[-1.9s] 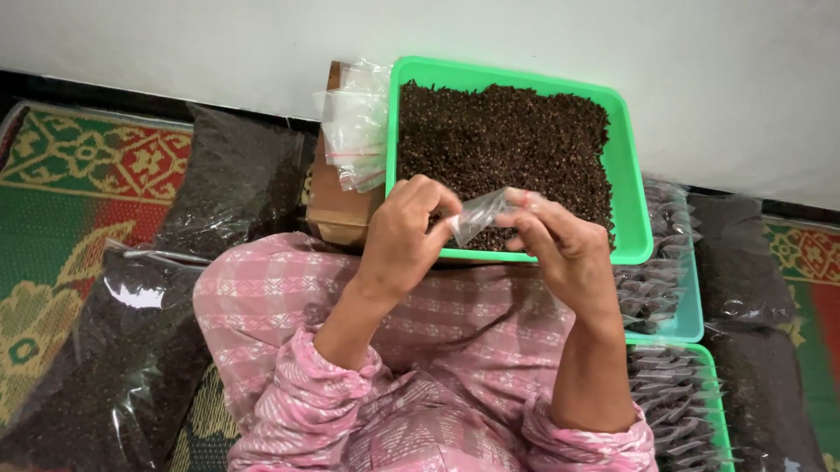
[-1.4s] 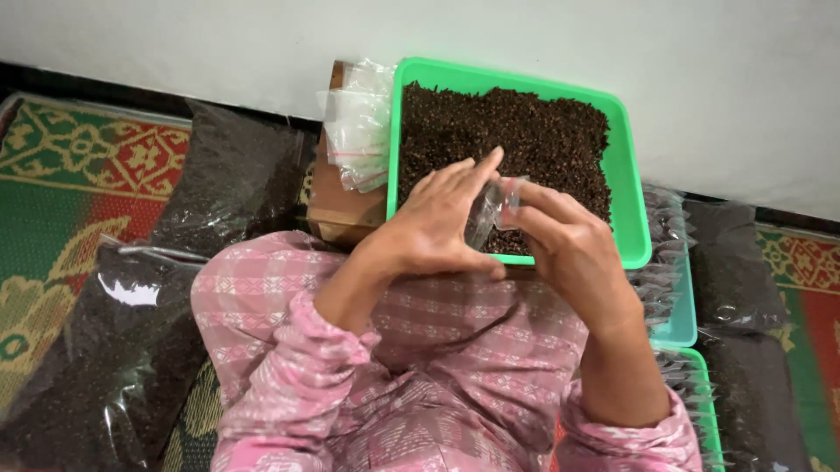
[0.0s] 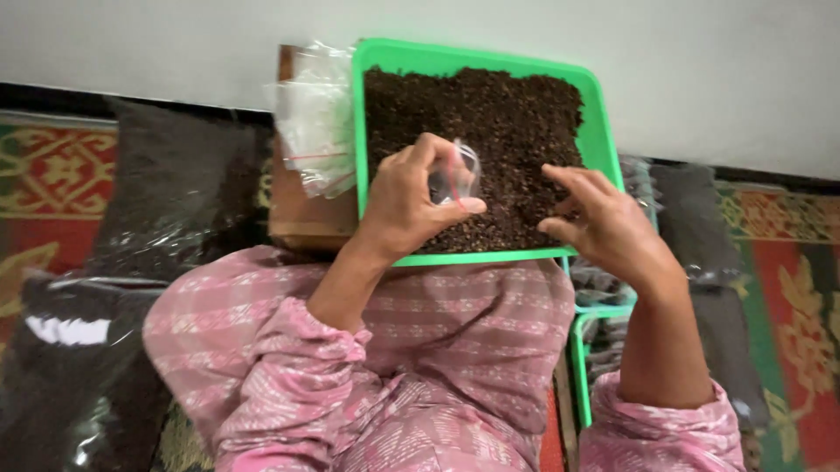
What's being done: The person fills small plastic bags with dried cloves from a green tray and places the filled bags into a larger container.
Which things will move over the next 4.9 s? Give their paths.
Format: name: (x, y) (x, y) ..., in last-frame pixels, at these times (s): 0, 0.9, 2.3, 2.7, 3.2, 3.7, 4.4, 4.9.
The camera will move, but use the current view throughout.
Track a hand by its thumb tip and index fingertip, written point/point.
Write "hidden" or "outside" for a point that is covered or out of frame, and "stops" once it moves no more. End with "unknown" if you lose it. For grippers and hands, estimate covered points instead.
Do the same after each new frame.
small clear zip bag with red seal: (454, 176) (457, 189) (497, 180) (464, 192) (464, 179) (456, 175) (457, 180) (462, 193)
left hand: (484, 211)/(452, 169) (488, 217)/(459, 186) (455, 167)/(458, 183) (491, 235)/(480, 154) (479, 199)/(466, 166) (468, 192)/(462, 156) (471, 189)/(466, 172) (484, 213)/(468, 187)
right hand: (547, 229)/(545, 172) (472, 215)/(468, 203) (530, 203)/(529, 201) (467, 220)/(477, 220) (505, 207)/(501, 164) (458, 231)/(463, 185) (481, 197)/(466, 180) (473, 220)/(472, 212)

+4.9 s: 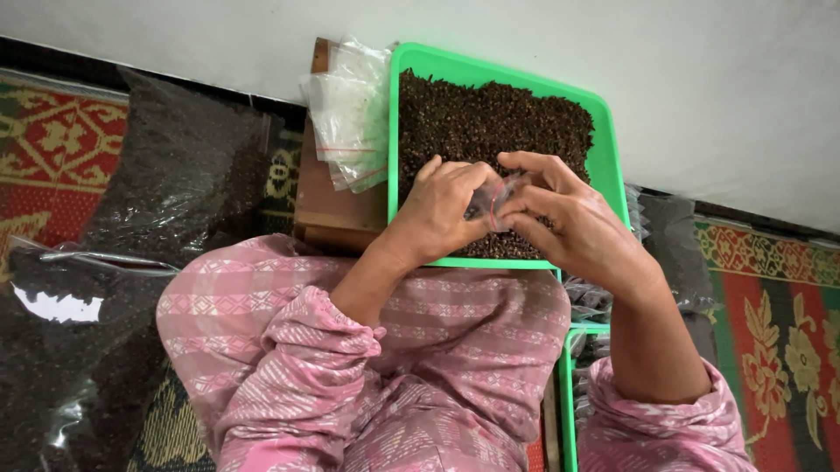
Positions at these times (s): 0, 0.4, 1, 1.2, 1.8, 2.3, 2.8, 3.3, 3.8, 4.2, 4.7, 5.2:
small clear zip bag with red seal: (492, 199) (489, 200) (480, 191) (485, 184) (507, 163) (497, 158) (518, 166) (538, 207) (547, 224) (499, 215) (499, 138) (491, 135)
left hand: (508, 221)/(494, 194) (506, 214)/(488, 201) (500, 209)/(492, 169) (492, 196)/(483, 174) (496, 176)/(489, 166) (496, 179)/(485, 167) (513, 210)/(491, 130) (546, 248)/(515, 180) (565, 254)/(519, 171) (528, 214)/(496, 163) (524, 155)/(513, 137) (505, 151)/(502, 123)
right hand: (505, 225)/(505, 217) (536, 203)/(534, 162) (503, 228)/(502, 203) (524, 215)/(522, 197) (535, 161)/(534, 139) (550, 157)/(544, 143) (553, 181)/(553, 178) (571, 228)/(574, 233) (590, 248)/(592, 256) (526, 198)/(541, 220) (552, 127)/(545, 103) (452, 231)/(461, 177)

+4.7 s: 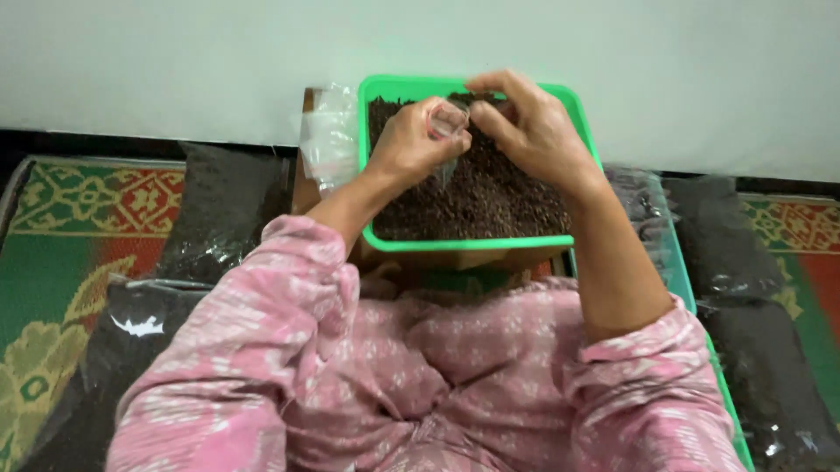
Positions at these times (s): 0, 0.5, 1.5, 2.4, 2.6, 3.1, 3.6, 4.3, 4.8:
small clear zip bag with red seal: (446, 130) (450, 132) (450, 145) (452, 147) (455, 149) (454, 147) (453, 148) (457, 151) (448, 151)
left hand: (469, 139)/(461, 127) (464, 143)/(459, 121) (463, 164)/(454, 144) (466, 165)/(456, 130) (466, 169)/(458, 138) (460, 164)/(449, 147) (461, 169)/(451, 143) (466, 172)/(457, 152) (456, 166)/(445, 155)
right hand: (478, 109)/(471, 91) (430, 221)/(433, 174) (449, 123)/(436, 107) (459, 213)/(457, 170) (473, 191)/(471, 173) (449, 130)/(446, 112) (463, 183)/(466, 151) (491, 193)/(486, 181) (455, 139)/(440, 125)

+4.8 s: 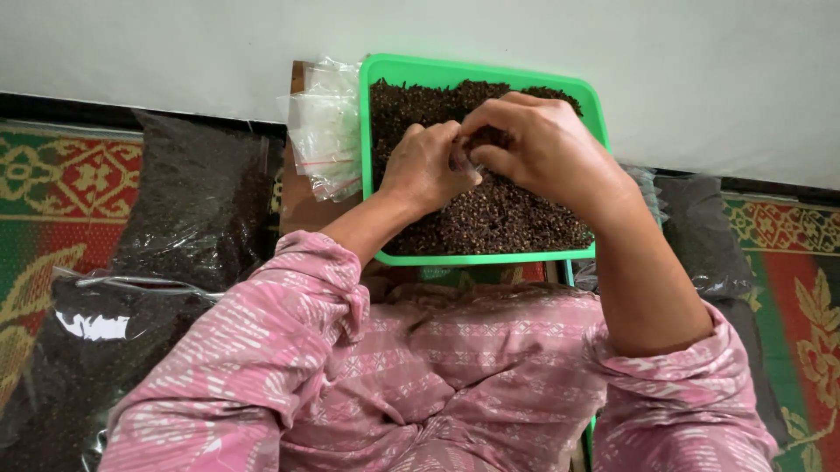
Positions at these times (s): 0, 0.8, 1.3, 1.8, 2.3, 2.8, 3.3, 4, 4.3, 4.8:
small clear zip bag with red seal: (461, 156) (470, 154) (473, 157) (474, 155) (475, 157) (467, 159) (471, 170) (509, 156) (503, 170) (520, 178)
left hand: (469, 173)/(458, 160) (476, 180)/(471, 149) (477, 180)/(474, 154) (479, 183)/(468, 147) (479, 183)/(472, 147) (479, 183)/(464, 152) (490, 197)/(470, 150) (514, 194)/(515, 153) (511, 191)/(506, 168) (526, 220)/(537, 166)
right hand: (480, 153)/(464, 135) (541, 226)/(556, 182) (517, 165)/(515, 139) (514, 156)/(507, 116) (510, 194)/(510, 180) (484, 174)/(485, 166) (490, 173)/(489, 166) (543, 153)/(548, 137) (521, 168)/(520, 150) (547, 169)/(554, 153)

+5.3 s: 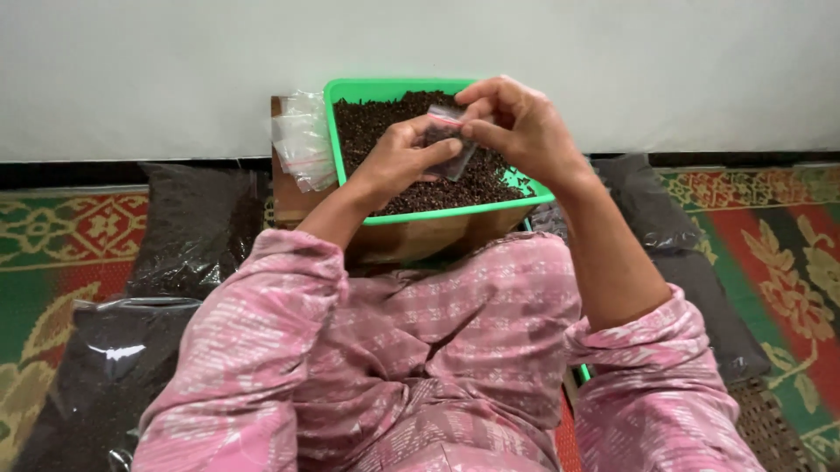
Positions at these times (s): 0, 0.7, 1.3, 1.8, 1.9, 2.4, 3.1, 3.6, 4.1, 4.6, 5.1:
small clear zip bag with red seal: (448, 140) (437, 169) (644, 230) (604, 264) (604, 262) (597, 269) hidden hidden hidden hidden hidden
left hand: (458, 144)/(463, 131) (444, 158)/(439, 153) (444, 161)/(445, 158) (437, 160)/(438, 157) (437, 163)/(438, 161) (440, 167)/(441, 164) (440, 168)/(445, 165) (421, 173)/(424, 166) (309, 187)/(299, 171) (316, 188)/(316, 190) (294, 178)/(294, 175)
right hand: (463, 129)/(460, 106) (453, 163)/(456, 157) (658, 226)/(658, 229) (628, 258)/(624, 254) (622, 260)/(627, 247) (602, 271)/(617, 236) (607, 257)/(628, 231) (573, 175)/(565, 165) (550, 172)/(544, 164) stops

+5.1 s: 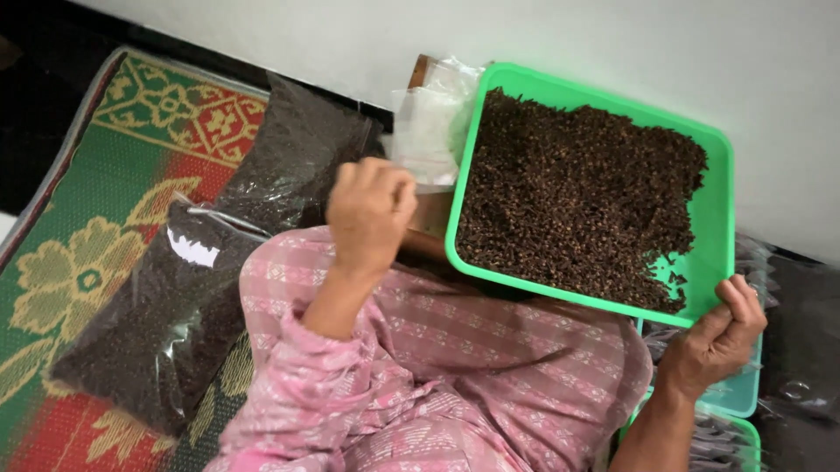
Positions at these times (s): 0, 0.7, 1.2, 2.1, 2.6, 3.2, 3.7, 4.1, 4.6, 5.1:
small clear zip bag with red seal: (413, 147) (566, 244) (576, 234) (556, 245) (559, 252) (552, 249) (551, 248) (573, 236) (569, 245) (560, 251)
left hand: (406, 180)/(406, 178) (536, 233)/(534, 237) (583, 237)/(574, 220) (583, 252)/(551, 248) (579, 267)/(567, 256) (587, 265)/(546, 253) (565, 251)/(538, 246) (579, 229)/(564, 168) (580, 245)/(570, 234) (593, 239)/(588, 238)
right hand: (728, 307)/(722, 287) (603, 266)/(630, 196) (631, 234)/(627, 209) (617, 258)/(629, 232) (575, 254)/(590, 212) (601, 249)/(625, 210) (578, 263)/(565, 261) (612, 260)/(610, 254) (637, 274)/(594, 254) (581, 269)/(578, 247)

